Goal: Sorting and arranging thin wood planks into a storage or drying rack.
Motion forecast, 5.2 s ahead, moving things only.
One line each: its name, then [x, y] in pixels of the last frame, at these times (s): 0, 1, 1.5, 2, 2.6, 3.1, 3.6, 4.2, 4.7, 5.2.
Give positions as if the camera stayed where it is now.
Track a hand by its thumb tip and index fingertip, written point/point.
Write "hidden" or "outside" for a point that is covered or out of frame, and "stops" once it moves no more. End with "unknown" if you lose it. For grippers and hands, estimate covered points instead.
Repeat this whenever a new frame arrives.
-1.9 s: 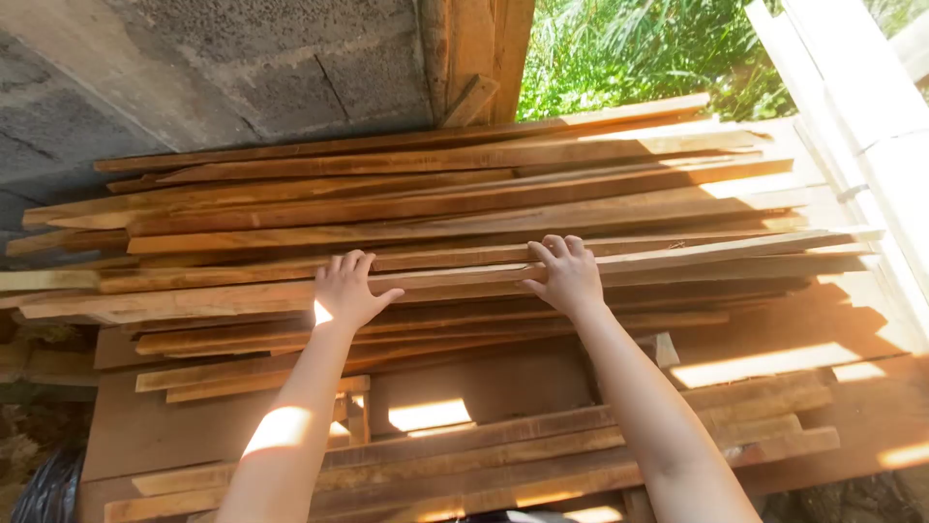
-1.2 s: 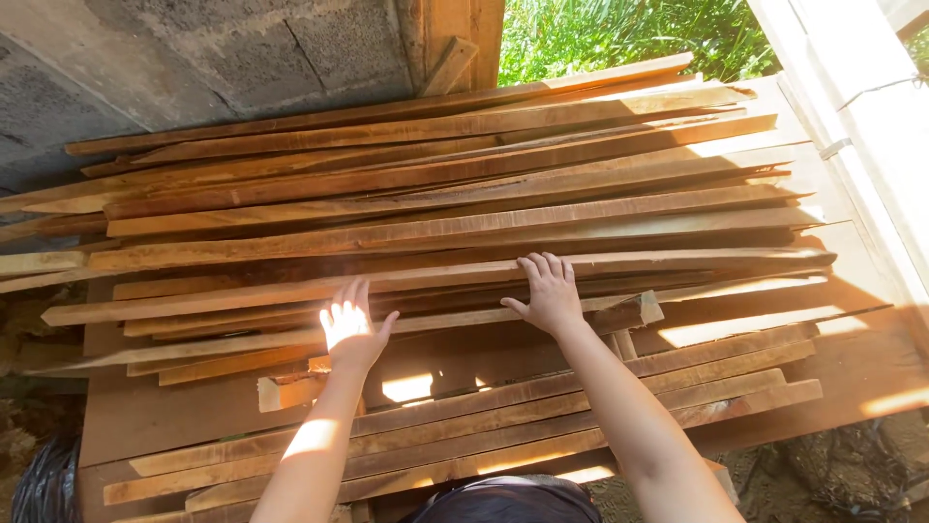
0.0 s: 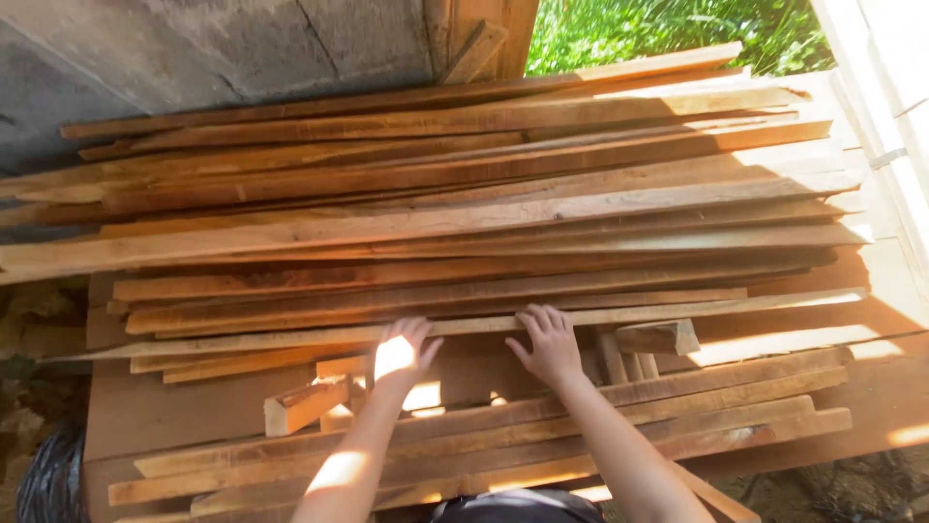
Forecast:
pale plank with dark pointed end: [464, 324] [462, 469] [460, 469] [483, 490] [488, 482] [483, 489] [480, 493] [496, 491] [506, 490] [498, 494]
left hand: [440, 345]/[431, 327] [427, 490]/[417, 487] [445, 494]/[434, 469] [452, 518]/[442, 486] [455, 511]/[442, 479] [454, 503]/[451, 479] [455, 521]/[449, 490] [455, 515]/[447, 491] [465, 519]/[446, 491] [471, 519]/[457, 472]
right hand: [507, 341]/[518, 315] [529, 482]/[541, 446] [518, 485]/[524, 450] [536, 500]/[539, 475] [540, 495]/[540, 474] [539, 502]/[546, 480] [533, 507]/[542, 479] [533, 504]/[540, 480] [535, 503]/[542, 476] [533, 505]/[537, 482]

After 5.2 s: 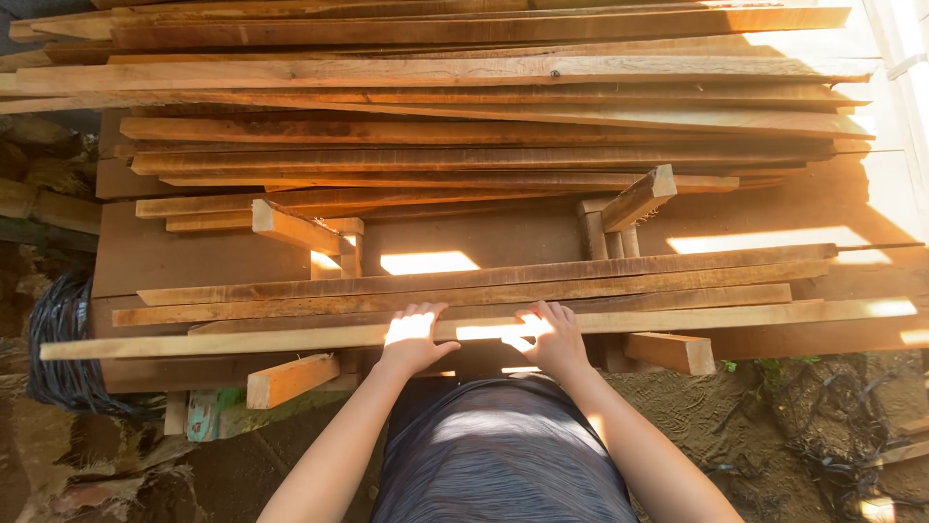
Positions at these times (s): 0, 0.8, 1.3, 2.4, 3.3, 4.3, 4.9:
pinkish plank with slanted tip: [440, 71] [440, 71] [440, 71] [440, 71] [440, 71] [449, 59] [452, 158]
left hand: [454, 347]/[445, 308] [453, 347]/[448, 323] [457, 355]/[458, 328] [471, 352]/[473, 328] [471, 346]/[471, 322] [400, 85]/[385, 53] [400, 163]/[390, 144]
right hand: [514, 340]/[519, 317] [508, 338]/[520, 321] [503, 350]/[509, 326] [470, 283]/[496, 279] [468, 284]/[494, 277] [519, 82]/[531, 45] [523, 155]/[529, 122]

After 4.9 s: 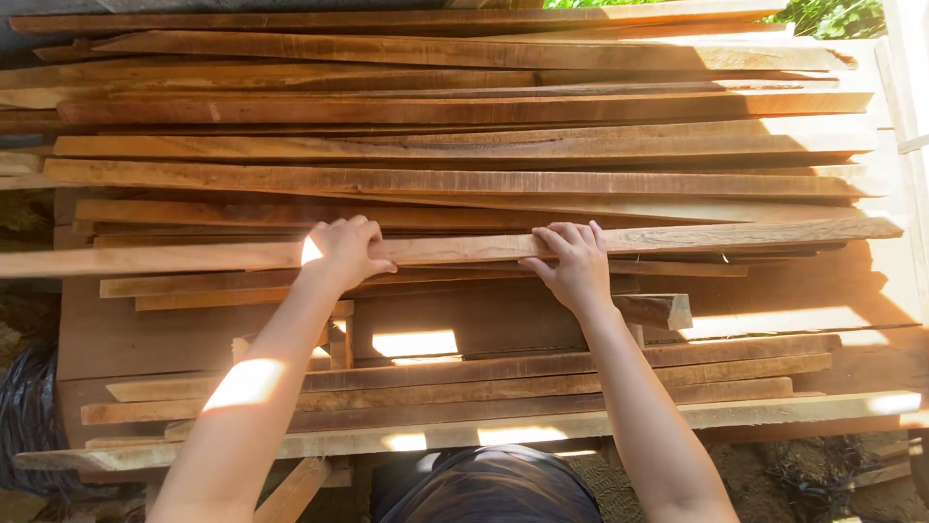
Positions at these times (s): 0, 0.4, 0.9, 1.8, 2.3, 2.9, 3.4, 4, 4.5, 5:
pinkish plank with slanted tip: [447, 250] [463, 283] [473, 294] stops
brown plank with saw marks: [457, 182] [457, 182] [459, 187] [483, 282] stops
pale cream plank: hidden hidden hidden [473, 197] [473, 257] [484, 449] [482, 431] [489, 438] [491, 436] [486, 430]
left hand: [389, 269]/[377, 244] [404, 281]/[392, 271] [392, 204]/[387, 178] [364, 207]/[362, 179] [396, 274]/[387, 245] [421, 479]/[415, 440] [440, 448]/[432, 416] [440, 457]/[428, 438] [448, 466]/[432, 427] [446, 457]/[434, 418]
right hand: [528, 263]/[536, 230] [527, 272]/[538, 254] [530, 207]/[536, 171] [506, 219]/[509, 181] [538, 273]/[554, 243] [552, 462]/[570, 429] [539, 442]/[549, 414] [559, 440]/[561, 432] [544, 445]/[541, 419] [512, 447]/[521, 415]

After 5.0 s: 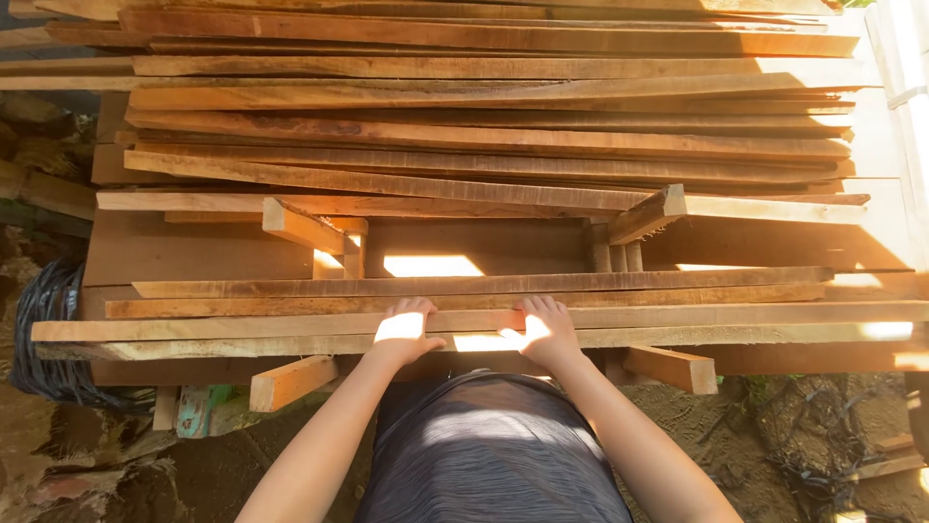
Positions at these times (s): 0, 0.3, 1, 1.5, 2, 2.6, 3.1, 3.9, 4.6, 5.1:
left hand: [442, 345]/[434, 312] [445, 346]/[436, 313] [444, 343]/[440, 311] [446, 347]/[440, 315] [447, 347]/[442, 307] [454, 356]/[443, 309] [463, 360]/[463, 307] stops
right hand: [506, 335]/[516, 309] [506, 337]/[516, 314] [497, 337]/[503, 311] [496, 338]/[503, 317] [497, 336]/[506, 315] [491, 336]/[494, 309] [479, 311]/[498, 276] [473, 299]/[507, 289] [463, 293]/[504, 285] [452, 292]/[492, 291]

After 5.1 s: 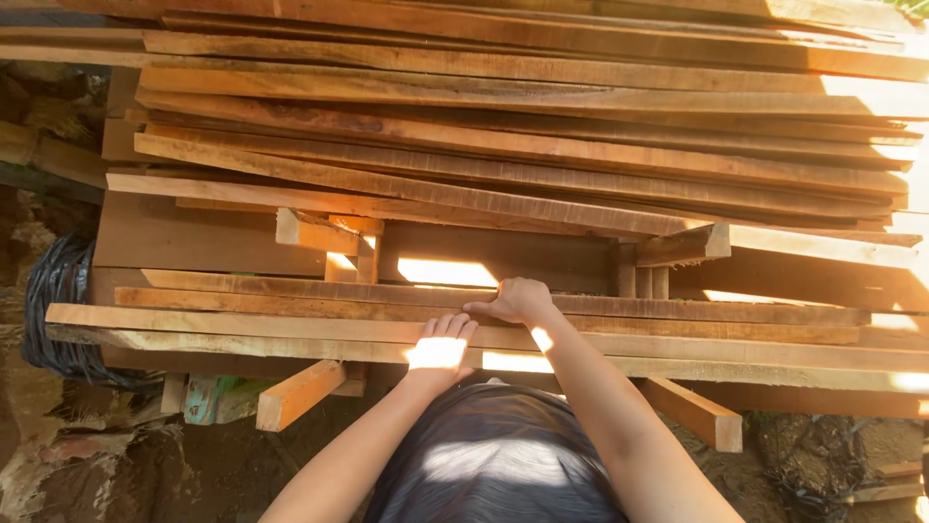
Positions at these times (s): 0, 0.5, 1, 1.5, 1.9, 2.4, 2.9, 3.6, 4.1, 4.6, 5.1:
brown plank with saw marks: [512, 203] [512, 203] [512, 203] [512, 203] [497, 197] [507, 128] [509, 161] stops
wide plank with dark crack: [515, 94] [515, 94] [515, 94] [515, 94] [515, 94] [515, 94] [515, 94] [514, 84] [515, 141] stops
left hand: [468, 373]/[475, 324] [468, 370]/[472, 320] [468, 376]/[474, 327] [467, 280]/[463, 245] [433, 202]/[432, 173] [459, 158]/[453, 132] [461, 200]/[457, 180] [460, 100]/[436, 60] [428, 86]/[422, 61] [426, 98]/[418, 80] [430, 94]/[425, 72]
right hand: [462, 310]/[503, 306] [467, 305]/[502, 301] [468, 309]/[504, 306] [526, 223]/[543, 186] [548, 219]/[551, 187] [550, 148]/[558, 134] [532, 189]/[548, 160] [558, 99]/[594, 62] [564, 110]/[578, 71] [557, 105]/[576, 79] [553, 104]/[567, 70]

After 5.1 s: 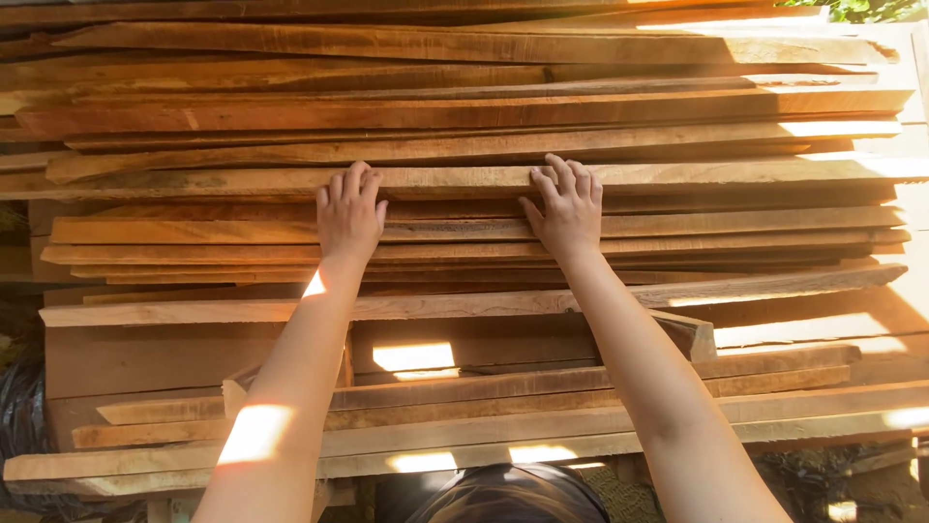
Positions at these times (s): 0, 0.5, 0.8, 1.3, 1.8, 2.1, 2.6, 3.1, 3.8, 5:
long tan plank: [462, 179] [473, 206] [490, 235] [502, 435] [478, 438] [489, 440] [494, 431] [487, 433] [494, 437] [495, 428]
dark brown plank with angled end: [478, 388] [478, 388] [478, 388] [478, 388] [478, 388] [478, 388] [478, 388] [478, 388] [478, 388] [500, 384]
left hand: [385, 202]/[376, 180] [376, 221]/[357, 189] [401, 248]/[378, 214] [450, 449]/[428, 402] [470, 466]/[452, 429] [453, 472]/[435, 427] [457, 465]/[437, 424] [457, 470]/[438, 427] [460, 474]/[442, 429] [455, 488]/[461, 421]
right hand: [523, 199]/[533, 169] [544, 222]/[544, 193] [585, 259]/[592, 226] [537, 489]/[560, 419] [505, 456]/[507, 425] [505, 459]/[510, 428] [502, 449]/[516, 417] [488, 447]/[497, 420] [494, 453]/[504, 423] [472, 427]/[500, 402]

